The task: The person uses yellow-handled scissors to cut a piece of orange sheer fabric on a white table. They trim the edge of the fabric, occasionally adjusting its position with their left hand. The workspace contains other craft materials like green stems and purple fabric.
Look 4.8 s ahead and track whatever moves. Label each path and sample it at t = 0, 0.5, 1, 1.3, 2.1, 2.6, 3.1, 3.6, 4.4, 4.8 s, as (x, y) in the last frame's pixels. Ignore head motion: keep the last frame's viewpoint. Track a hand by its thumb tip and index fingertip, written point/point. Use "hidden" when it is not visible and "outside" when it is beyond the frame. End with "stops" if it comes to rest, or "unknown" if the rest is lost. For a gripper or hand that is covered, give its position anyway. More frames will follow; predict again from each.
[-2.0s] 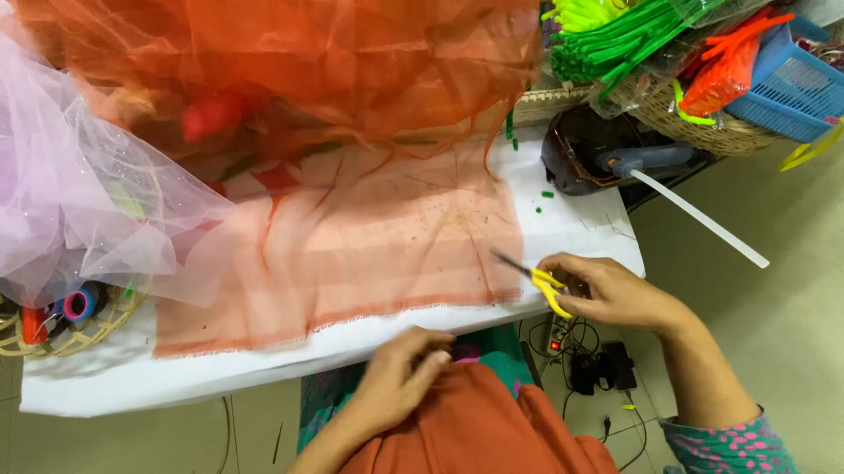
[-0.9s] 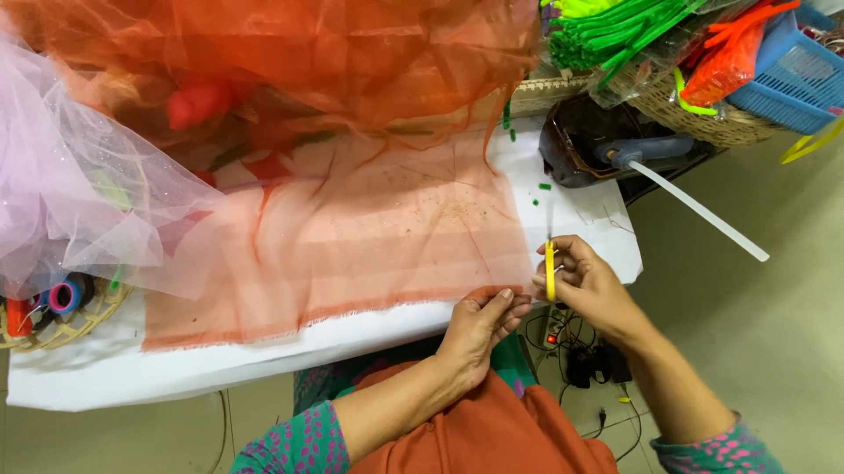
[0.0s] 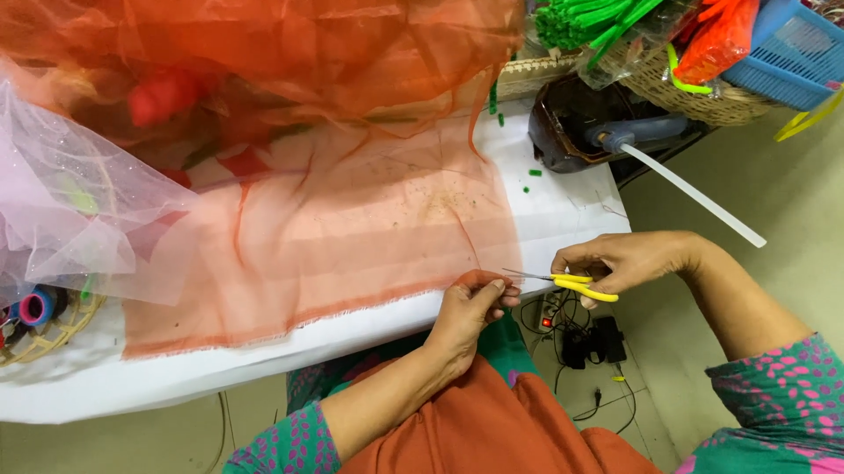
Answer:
yellow-handled scissors: (564, 280) (561, 279) (559, 279) (563, 279) (554, 281) (541, 282) (538, 282) (538, 283) (530, 287) (529, 285)
left hand: (503, 281)/(507, 283) (504, 284)/(512, 285) (501, 286)/(508, 282) (500, 285)/(509, 280) (502, 284)/(512, 279) (504, 287)/(517, 282) (503, 286)/(514, 282) (476, 283)/(483, 280) (486, 292)/(485, 288) (484, 288)/(480, 283)
right hand: (583, 306)/(561, 294) (580, 302)/(557, 293) (573, 306)/(557, 293) (577, 307)/(561, 294) (568, 307)/(553, 294) (555, 308)/(540, 295) (552, 307)/(535, 296) (552, 313)/(536, 298) (540, 315)/(528, 299) (539, 314)/(528, 298)

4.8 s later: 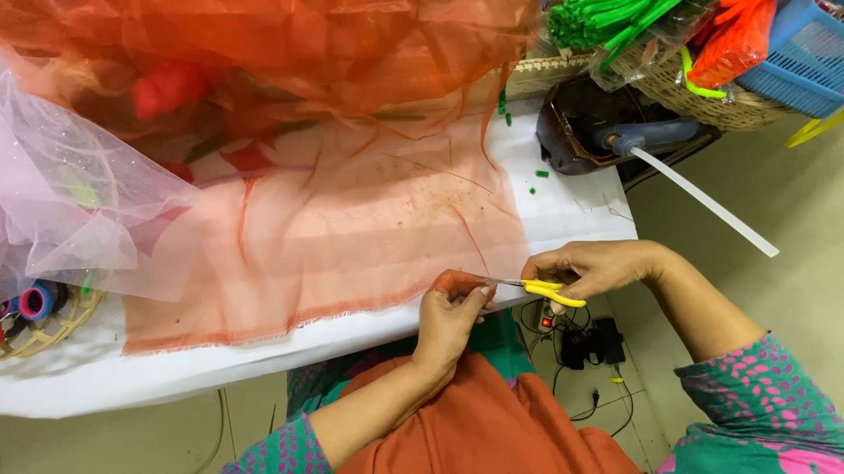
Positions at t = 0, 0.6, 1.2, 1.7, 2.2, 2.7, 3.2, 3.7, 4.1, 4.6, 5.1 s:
yellow-handled scissors: (533, 287) (522, 281) (523, 283) (522, 289) (524, 289) (526, 286) (529, 287) (531, 287) (529, 288) (526, 290) (515, 290)
left hand: (487, 289)/(483, 283) (473, 280)/(472, 268) (474, 285)/(464, 255) (481, 290)/(470, 256) (480, 291)/(471, 253) (483, 289)/(471, 249) (487, 305)/(471, 272) (489, 349)/(484, 296) (486, 332)/(488, 290) (485, 334)/(493, 294) (485, 333)/(497, 295)
right hand: (543, 316)/(532, 300) (533, 312)/(516, 295) (535, 314)/(516, 295) (535, 317)/(514, 300) (536, 317)/(518, 302) (537, 315)/(512, 297) (540, 314)/(527, 302) (545, 311)/(532, 305) (544, 313)/(530, 306) (541, 313)/(529, 309) (534, 306)/(516, 307)

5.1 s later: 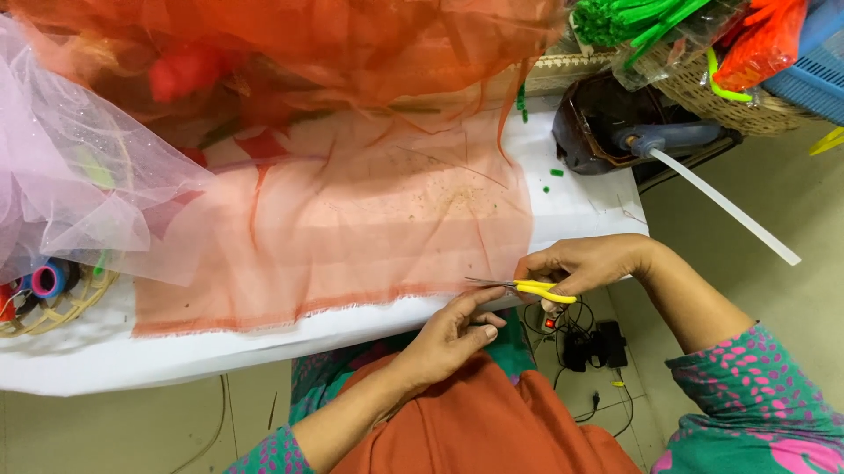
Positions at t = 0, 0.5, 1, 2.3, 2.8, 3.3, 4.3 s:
left hand: (492, 329)/(505, 291) (488, 330)/(502, 293) (490, 331)/(501, 293) (494, 337)/(506, 300) (492, 342)/(505, 302) (450, 327)/(457, 288) (457, 332)/(465, 294)
right hand: (543, 304)/(524, 304) (545, 309)/(529, 306) (539, 311)/(523, 308) (527, 312)/(520, 307) stops

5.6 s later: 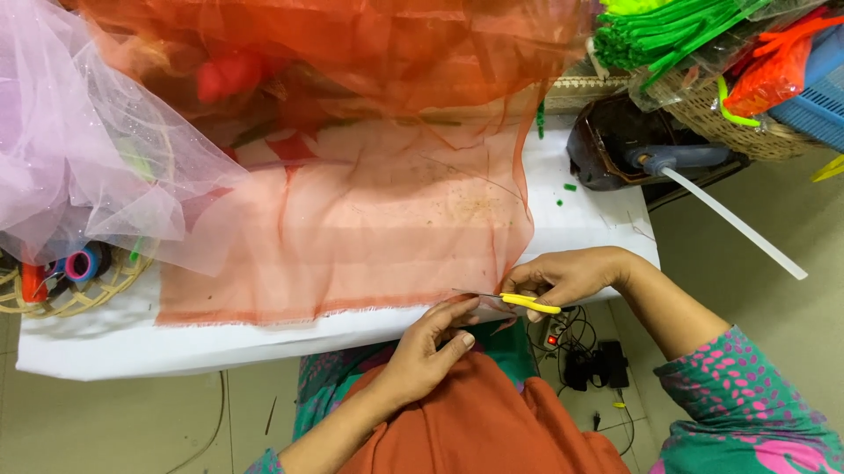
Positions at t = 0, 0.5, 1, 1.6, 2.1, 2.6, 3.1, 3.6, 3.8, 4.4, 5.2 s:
yellow-handled scissors: (512, 299) (510, 299) (514, 297) (512, 301) (507, 301) (504, 298) (496, 298) (486, 299) (487, 297) (483, 301) (479, 300)
left hand: (470, 336)/(478, 302) (471, 336)/(478, 299) (454, 332)/(456, 295) (447, 324)/(456, 296) (450, 326)/(458, 299) (451, 325)/(460, 300) (450, 327)/(460, 302) (449, 328)/(459, 303) (450, 330)/(459, 303) (435, 329)/(445, 307) (438, 331)/(448, 306)
right hand: (525, 320)/(511, 315) (524, 320)/(508, 314) (530, 317)/(514, 311) (524, 323)/(515, 323) (522, 323)/(506, 319) (521, 322)/(510, 314) (510, 314)/(503, 313) (501, 316)/(491, 314) (502, 320)/(495, 313) (499, 317)/(490, 316) (496, 322)/(486, 313)

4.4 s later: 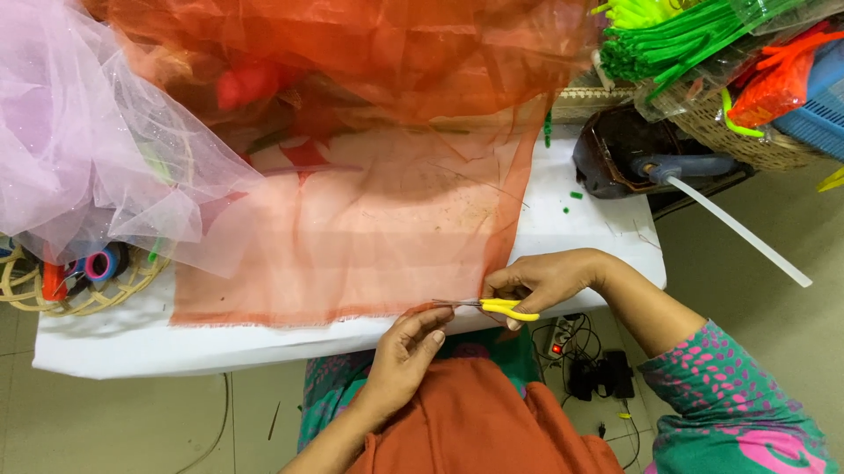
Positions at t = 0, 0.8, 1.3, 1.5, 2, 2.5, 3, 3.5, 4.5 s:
yellow-handled scissors: (489, 305) (485, 305) (478, 304) (479, 302) (472, 304) (483, 298) (491, 241) (465, 190) (446, 199)
orange sheer fabric: (369, 153) (370, 155) (367, 153) (369, 153) (368, 156) (364, 148) (358, 79) (363, 34) (360, 20)
left hand: (442, 333)/(452, 311) (445, 334)/(455, 311) (446, 336)/(455, 310) (444, 339)/(450, 308) (426, 331)/(436, 307) (412, 325)/(420, 300) (405, 250)/(420, 234) (420, 169)/(434, 172) (410, 161)/(427, 165)
right hand: (506, 322)/(496, 321) (503, 326)/(493, 318) (491, 324)/(485, 321) (495, 320)/(482, 314) (491, 319)/(483, 314) (503, 316)/(486, 310) (505, 268)/(487, 254) (485, 212)/(448, 205) (464, 219)/(436, 206)

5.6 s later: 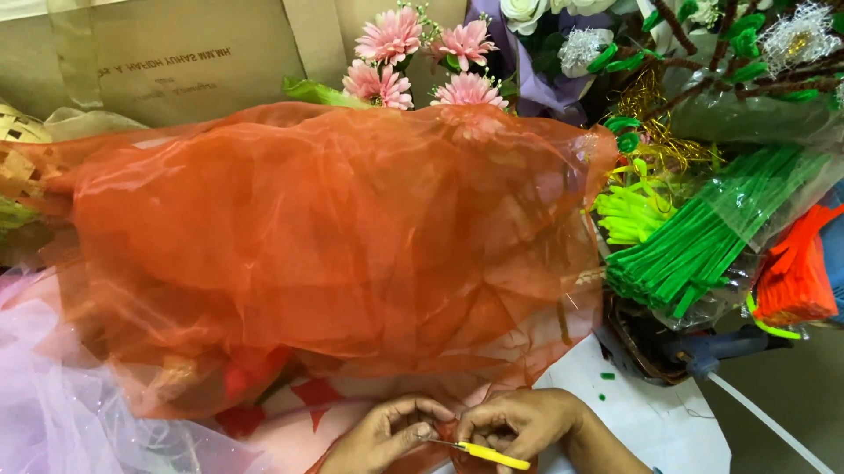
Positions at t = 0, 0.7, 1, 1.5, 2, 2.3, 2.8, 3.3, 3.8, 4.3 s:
yellow-handled scissors: (476, 450) (476, 450) (478, 451) outside outside (469, 412) (471, 396) (478, 402) (464, 402) (469, 393)
orange sheer fabric: (350, 276) (352, 271) (351, 269) (347, 269) (350, 272) (348, 272) (346, 270) (355, 266) (362, 261) (360, 259)
left hand: (434, 428)/(451, 418) (435, 427)/(453, 418) (442, 430)/(450, 420) (443, 417)/(450, 417) (442, 420)/(448, 417) (441, 423)/(457, 404) (433, 426)/(423, 372) (414, 428)/(370, 377) (440, 448)/(438, 420) (416, 412)/(412, 391)
right hand: outside/(465, 452) (492, 465)/(467, 452) outside/(468, 453) outside outside (475, 438)/(452, 422) (494, 429)/(457, 404) (492, 440)/(461, 406) (466, 427)/(445, 386) (466, 422)/(444, 369)

